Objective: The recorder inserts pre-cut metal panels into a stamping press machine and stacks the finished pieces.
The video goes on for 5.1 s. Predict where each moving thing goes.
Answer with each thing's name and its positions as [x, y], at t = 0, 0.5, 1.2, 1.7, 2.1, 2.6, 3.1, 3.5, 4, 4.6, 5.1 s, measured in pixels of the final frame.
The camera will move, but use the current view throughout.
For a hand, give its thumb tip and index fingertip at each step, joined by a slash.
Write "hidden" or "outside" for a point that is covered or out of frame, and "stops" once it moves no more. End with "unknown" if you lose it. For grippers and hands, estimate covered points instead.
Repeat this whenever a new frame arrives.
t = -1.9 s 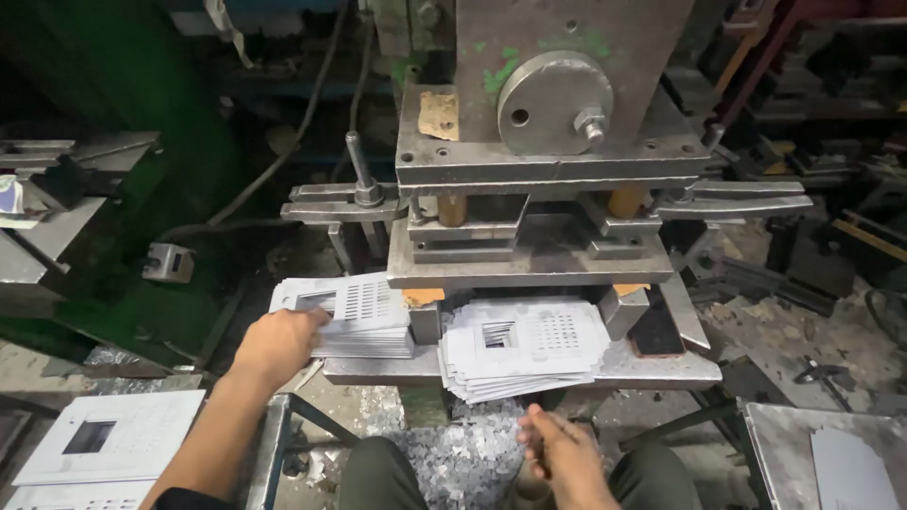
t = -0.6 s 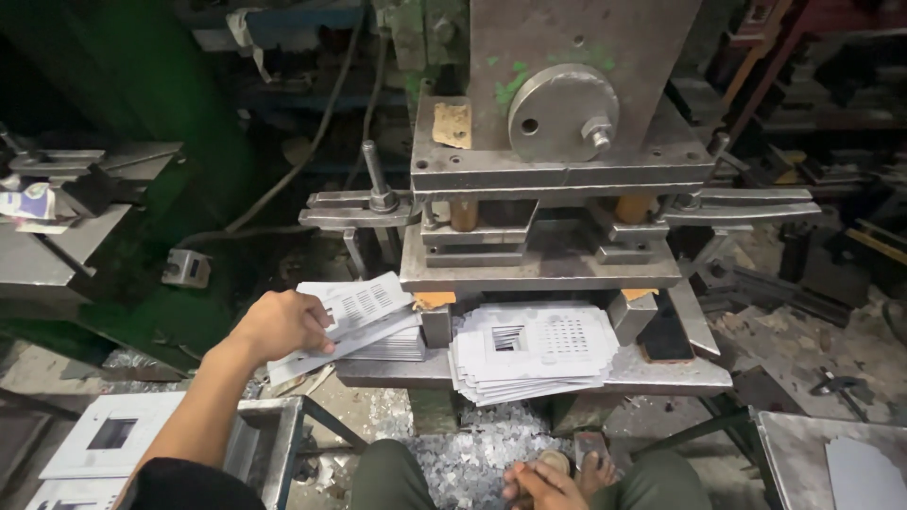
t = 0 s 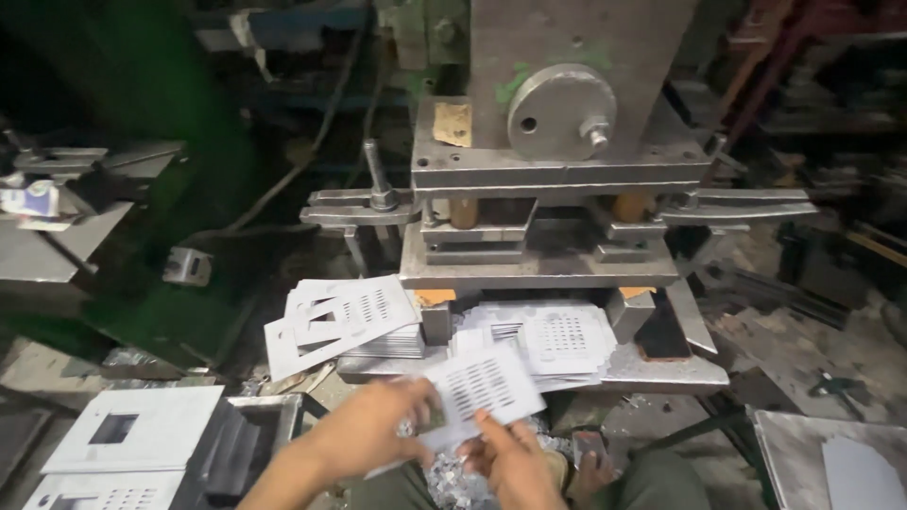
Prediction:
slotted metal panel: [461, 398] [545, 238] [547, 221] [546, 216] [547, 227] [542, 279] [529, 333] stops
slotted metal panel: [342, 324] [342, 324] [342, 324] [342, 324] [342, 324] [342, 324] [349, 270] [495, 382] [527, 248] [544, 230] [547, 217]
left hand: [431, 466]/[430, 413] [384, 379]/[341, 307] [381, 381]/[339, 307] [369, 361]/[340, 305] [361, 354]/[342, 307] [350, 345]/[337, 308] [302, 313]/[307, 277] [458, 429]/[474, 367] [373, 390]/[336, 304] [377, 393]/[338, 310] [376, 391]/[336, 311]
right hand: [483, 417]/[478, 413] [574, 253]/[564, 258] [558, 243]/[548, 234] [549, 239]/[538, 238] [553, 246]/[540, 239] [570, 314]/[561, 313] [558, 411]/[545, 425] [513, 392]/[499, 392] [546, 254]/[536, 258] [544, 246]/[529, 248] [558, 236]/[545, 230]

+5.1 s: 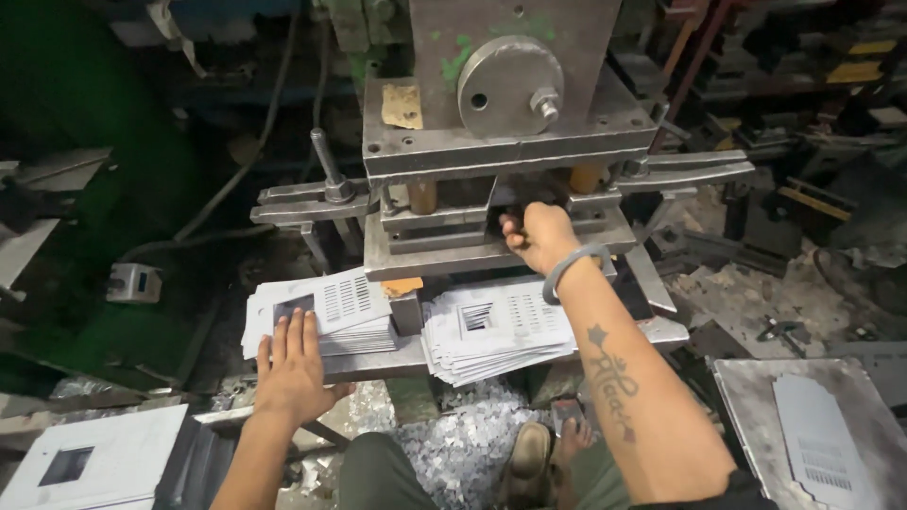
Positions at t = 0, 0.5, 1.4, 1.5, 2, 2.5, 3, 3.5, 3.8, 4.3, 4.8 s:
slotted metal panel: [510, 200] [514, 202] [507, 211] [508, 200] [507, 309] [498, 318] [498, 318] [498, 318] [498, 318] [498, 318] hidden
slotted metal panel: [317, 307] [317, 307] [315, 307] [309, 305] [294, 319] [511, 226] [507, 203] [515, 200] [511, 205] [507, 203] [505, 316]
slotted metal panel: hidden hidden hidden hidden hidden [315, 307] [315, 307] [318, 303] [309, 308] [276, 345] [400, 303]
left hand: [353, 392]/[303, 314] [349, 384]/[304, 315] [268, 341]/[255, 350] [260, 340]/[253, 348] [208, 376]/[228, 368] [417, 272]/[443, 272] [311, 401]/[329, 392] [260, 347]/[267, 353] [246, 366]/[255, 361] [209, 416]/[219, 410] [311, 356]/[329, 353]
right hand: [524, 218]/[510, 212] [518, 223]/[507, 221] [511, 216]/[501, 217] [515, 214]/[506, 213] [536, 344]/[526, 354] [515, 243]/[501, 251] [521, 220]/[510, 212] [520, 217]/[513, 214] [518, 212]/[512, 215] [523, 212]/[514, 213] [540, 352]/[532, 366]

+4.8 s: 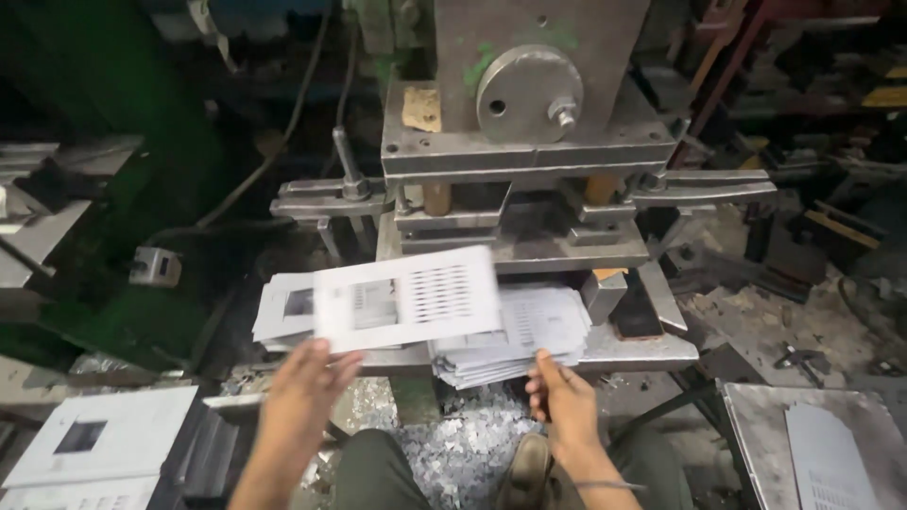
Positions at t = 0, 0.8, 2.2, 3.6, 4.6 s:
slotted metal panel: [407, 299] [521, 205] [519, 208] [500, 323] [500, 323]
slotted metal panel: [300, 300] [300, 300] [297, 328] [528, 200] [525, 200]
left hand: [317, 345]/[334, 343] [332, 323]/[341, 316] [236, 390]/[245, 387] [408, 320]/[422, 314] [267, 317]/[256, 322]
right hand: [544, 356]/[534, 370] [520, 218]/[511, 220] [527, 219]/[516, 213] [517, 216]/[508, 217] [530, 219]/[521, 218]

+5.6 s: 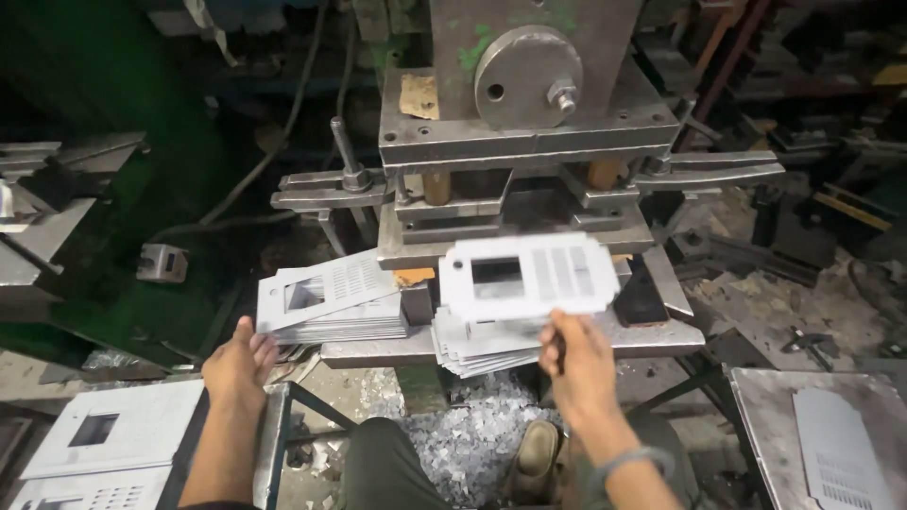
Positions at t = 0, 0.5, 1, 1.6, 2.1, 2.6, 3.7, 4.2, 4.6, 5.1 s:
slotted metal panel: [529, 276] [509, 312] stops
slotted metal panel: [329, 289] [330, 297] [318, 302] [308, 310] [258, 312] [505, 262] [523, 195] [526, 194] [537, 188] [522, 202]
left hand: [243, 323]/[251, 330] [269, 347]/[286, 359] [254, 348]/[271, 356] [254, 355]/[262, 362] [188, 366]/[206, 362] [415, 276]/[435, 277] unknown
right hand: [558, 315]/[558, 322] [533, 379]/[522, 391] [541, 393]/[529, 404] [545, 409]/[535, 419] [549, 411]/[541, 418] [540, 305]/[526, 304] [529, 210]/[521, 207] [526, 206]/[521, 211] [534, 208]/[525, 208] [538, 209]/[527, 205]

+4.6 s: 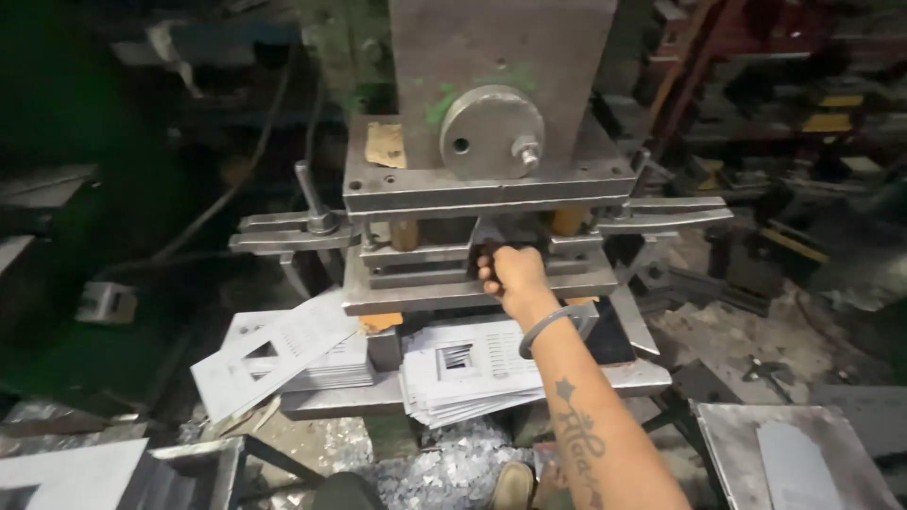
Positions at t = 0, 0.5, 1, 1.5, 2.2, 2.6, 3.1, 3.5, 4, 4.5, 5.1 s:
slotted metal panel: [492, 238] [478, 251] [471, 325] [461, 373] [461, 373] [461, 373] [461, 373] [461, 373] hidden hidden hidden
slotted metal panel: [276, 353] [276, 353] [181, 401] [389, 338] [480, 244] [481, 248] [473, 251] [480, 239] [464, 370] stops
slotted metal panel: hidden hidden [269, 360] [269, 360] [269, 360] [269, 360] [254, 362] [220, 377] [369, 339] [499, 246] [478, 243]
right hand: [492, 254]/[483, 255] [495, 256]/[485, 251] [514, 350]/[509, 357] [473, 391]/[462, 385] [488, 260]/[483, 254] [484, 259]/[478, 262] [481, 257]/[474, 254] [479, 259]/[480, 262] [497, 394]/[488, 401] [501, 264]/[495, 265] [483, 259]/[474, 257]

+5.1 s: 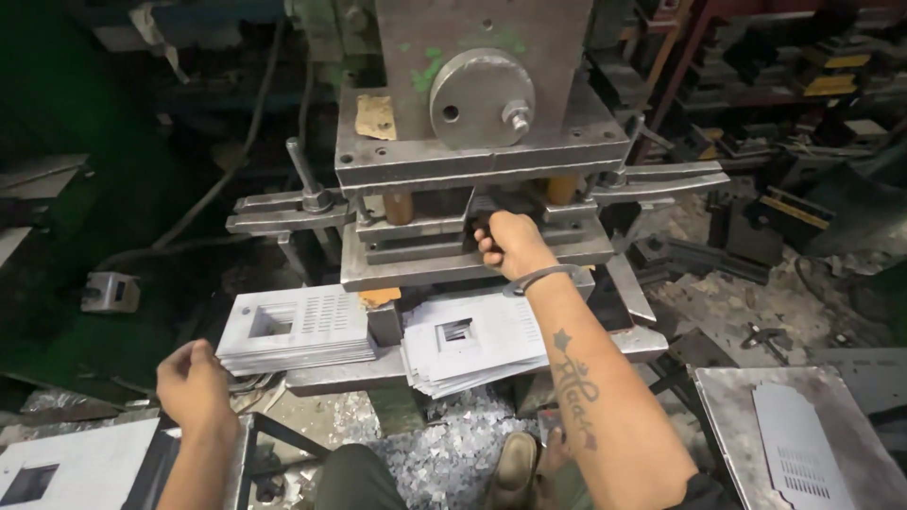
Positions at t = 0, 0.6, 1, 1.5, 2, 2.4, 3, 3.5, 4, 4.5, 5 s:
slotted metal panel: [486, 211] [485, 215] [480, 221] [485, 286] [475, 336] [475, 336] [475, 336] [475, 336] [475, 336] [475, 336] hidden
slotted metal panel: [292, 317] [286, 323] [238, 366] [191, 361] [480, 258] [484, 214] [483, 216] [482, 223] [475, 226] [498, 291] [486, 322]
slotted metal panel: hidden hidden [291, 324] [291, 324] [291, 324] [291, 324] [291, 324] [289, 328] [260, 346] [226, 360] [185, 373]
left hand: [208, 344]/[205, 346] [209, 360]/[211, 364] [186, 431]/[197, 426] [126, 443]/[147, 429] [400, 284]/[415, 284] [371, 341]/[385, 334] [212, 352]/[210, 356] [218, 351]/[217, 353] [194, 381]/[212, 394] [167, 401]/[185, 407] [125, 411]/[148, 412]
right hand: [491, 228]/[482, 226] [487, 226]/[481, 230] [484, 220]/[475, 220] [511, 317]/[510, 326] [500, 286]/[489, 288] [499, 231]/[488, 226] [483, 228]/[477, 232] [487, 229]/[478, 234] [482, 226]/[471, 224] [521, 322]/[515, 325] [535, 388]/[523, 401]

